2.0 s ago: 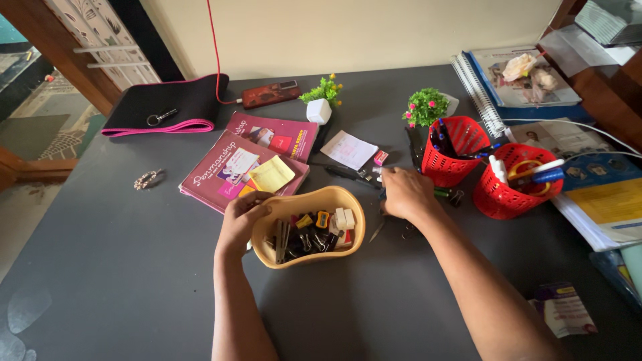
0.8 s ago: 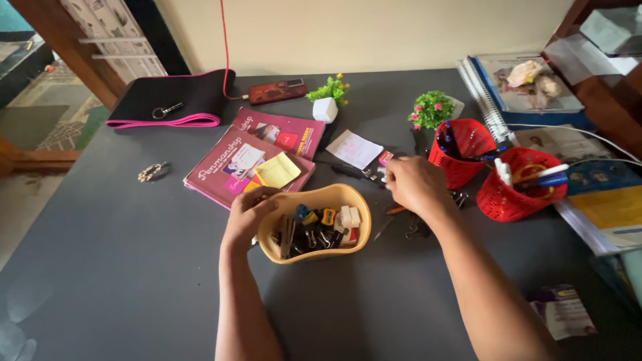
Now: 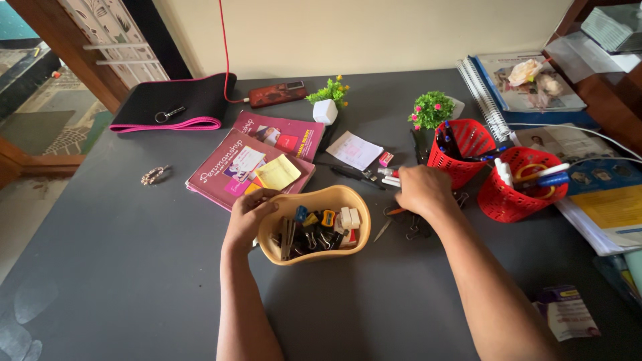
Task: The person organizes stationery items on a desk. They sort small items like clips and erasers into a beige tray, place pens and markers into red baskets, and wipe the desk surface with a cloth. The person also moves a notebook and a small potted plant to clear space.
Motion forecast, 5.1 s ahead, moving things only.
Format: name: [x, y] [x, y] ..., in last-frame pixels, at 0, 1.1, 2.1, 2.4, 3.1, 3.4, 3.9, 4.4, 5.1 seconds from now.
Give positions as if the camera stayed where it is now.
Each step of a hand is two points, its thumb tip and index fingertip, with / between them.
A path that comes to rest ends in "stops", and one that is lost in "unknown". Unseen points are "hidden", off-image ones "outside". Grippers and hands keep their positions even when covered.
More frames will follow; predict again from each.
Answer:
orange pen: [395, 212] hidden [394, 208] [390, 179] [526, 181] hidden hidden hidden hidden
black binder clip: hidden hidden hidden [423, 216] [423, 216] [423, 216] [423, 216] [423, 216] [436, 210]
left hand: [274, 207]/[279, 195] [273, 207]/[279, 195] [278, 204]/[281, 196] [278, 203]/[282, 196] [281, 203]/[284, 195] [283, 202]/[286, 196] [338, 209]/[344, 199] [396, 231]/[398, 210] [410, 229]/[407, 209]
right hand: [403, 195]/[407, 183] [359, 181]/[355, 180] [403, 209]/[403, 198] [390, 179]/[388, 166] [522, 148]/[533, 143] [419, 205]/[416, 197] [440, 213]/[428, 206] [440, 215]/[426, 202] [436, 212]/[436, 205]

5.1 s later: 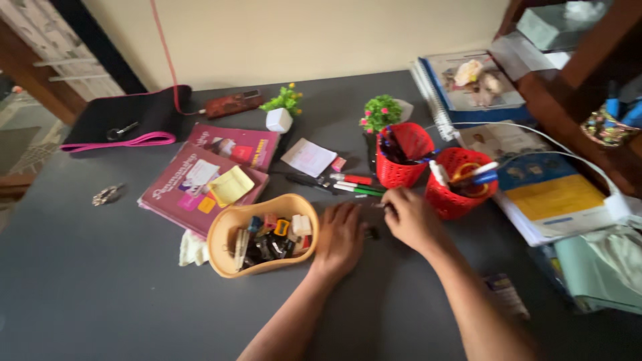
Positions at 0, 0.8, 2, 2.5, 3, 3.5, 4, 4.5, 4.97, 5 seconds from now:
black binder clip: [372, 233] [372, 233] [368, 202] hidden hidden hidden hidden hidden hidden hidden
black binder clip: [414, 194] [414, 194] [414, 194] [414, 194] [414, 195] [415, 197] [384, 205] [344, 217] hidden hidden
left hand: [364, 225]/[360, 206] [373, 225]/[366, 208] [346, 215]/[348, 201] [360, 216]/[357, 194] [357, 218]/[359, 202] [350, 220]/[358, 200] [356, 219]/[351, 198] [368, 216]/[363, 200] [361, 215]/[354, 193] [359, 215]/[353, 192]
right hand: [387, 207]/[386, 200] [266, 245]/[266, 242] [371, 210]/[370, 195] [288, 247]/[272, 246] [386, 189]/[381, 185] [414, 203]/[420, 191] [411, 207]/[420, 204] [356, 215]/[347, 206] [332, 220]/[323, 213] [341, 214]/[333, 207]

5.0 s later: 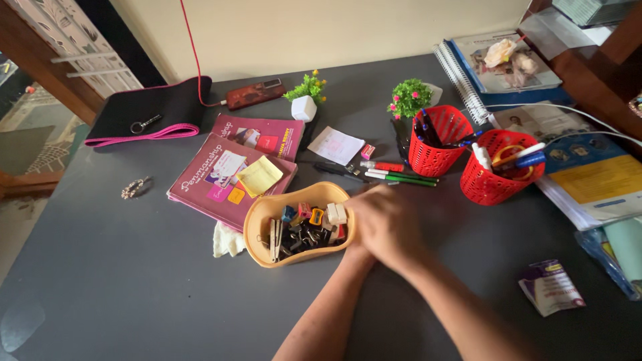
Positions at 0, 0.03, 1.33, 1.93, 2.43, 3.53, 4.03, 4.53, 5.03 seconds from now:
small metal scissors: hidden hidden [414, 204] [413, 212] [410, 213] hidden [266, 241] stops
green marker with white cap: [400, 179] [400, 179] [400, 179] [400, 179] [400, 179] [400, 179] [400, 179] [389, 181] [414, 164]
left hand: [383, 205]/[376, 183] [382, 205]/[375, 182] [381, 212]/[380, 194] [385, 213]/[383, 192] [391, 218]/[390, 202] [388, 211]/[389, 193] [372, 205]/[372, 182] [372, 209]/[372, 182] [360, 195]/[359, 174]
right hand: [358, 210]/[349, 203] [366, 204]/[358, 197] [429, 216]/[432, 195] [429, 224]/[427, 216] [424, 227]/[432, 204] [266, 252]/[262, 250] [397, 169]/[394, 166] [411, 186]/[403, 180] [412, 175]/[421, 165]

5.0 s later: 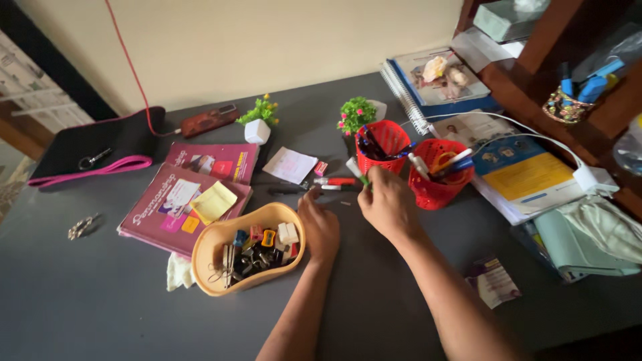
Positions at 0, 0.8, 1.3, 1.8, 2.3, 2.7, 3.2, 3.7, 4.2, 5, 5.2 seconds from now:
dark marker with white cap: [345, 188] [345, 188] [340, 190] [347, 174] [449, 145] [459, 166] stops
red marker: [336, 182] [336, 182] [336, 182] [336, 182] [336, 182] [336, 182] [326, 179] [364, 174] [421, 166] hidden hidden
right hand: [365, 186]/[372, 176] [400, 166]/[404, 160] [357, 196]/[352, 186] [364, 189]/[349, 162] [445, 148]/[459, 125] [408, 160]/[415, 145] [349, 194]/[335, 171] [348, 196]/[333, 177] [416, 148]/[425, 138] [352, 195]/[350, 193] [359, 201]/[358, 202]

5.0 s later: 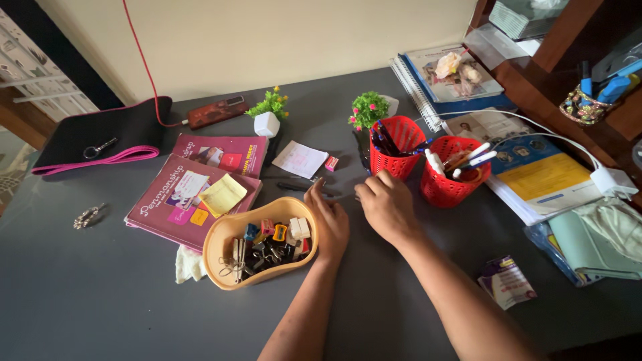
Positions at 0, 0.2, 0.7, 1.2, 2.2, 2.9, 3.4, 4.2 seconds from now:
tiny strip of staples: [358, 199] [352, 196] [335, 188] hidden hidden hidden hidden hidden
dark pen with blue tip: hidden hidden hidden hidden [337, 181] [350, 201] [354, 192] [383, 146]
left hand: [332, 206]/[320, 180] [334, 205]/[323, 180] [336, 201]/[337, 198] [343, 201]/[340, 195] [323, 197]/[319, 190] [330, 204]/[337, 186] [330, 197]/[328, 184] [330, 199]/[324, 182]
right hand: [361, 193]/[360, 190] [367, 199]/[367, 200] [338, 189]/[342, 185] [295, 197]/[295, 192] [349, 198]/[347, 196] [361, 212]/[367, 201] [363, 195]/[367, 186] [382, 157]/[383, 145]

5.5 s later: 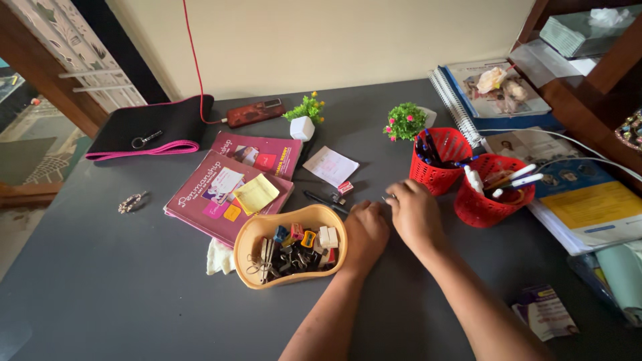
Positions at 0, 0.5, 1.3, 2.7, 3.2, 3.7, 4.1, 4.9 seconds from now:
beige plastic tray: [291, 246] [291, 246] [291, 246] [291, 246] [291, 246] [291, 246] [251, 268] [226, 285]
black pen: [325, 202] [325, 202] [342, 208] [360, 180] [467, 132] hidden hidden hidden
pink and white eraser: [345, 188] [345, 188] [345, 188] [345, 188] [345, 188] [345, 188] [345, 188] [335, 178]
left hand: [379, 212]/[382, 205] [388, 218]/[392, 210] [300, 218]/[318, 212] [349, 185]/[346, 173] [381, 223]/[384, 193] [361, 212]/[355, 183] [309, 211]/[312, 191] [311, 222]/[308, 192]
right hand: [391, 198]/[389, 191] [389, 188]/[382, 183] [354, 210]/[356, 207] [364, 185]/[360, 176] [451, 134]/[463, 125] [387, 210]/[396, 211] [368, 208]/[372, 208] [343, 189]/[335, 173]

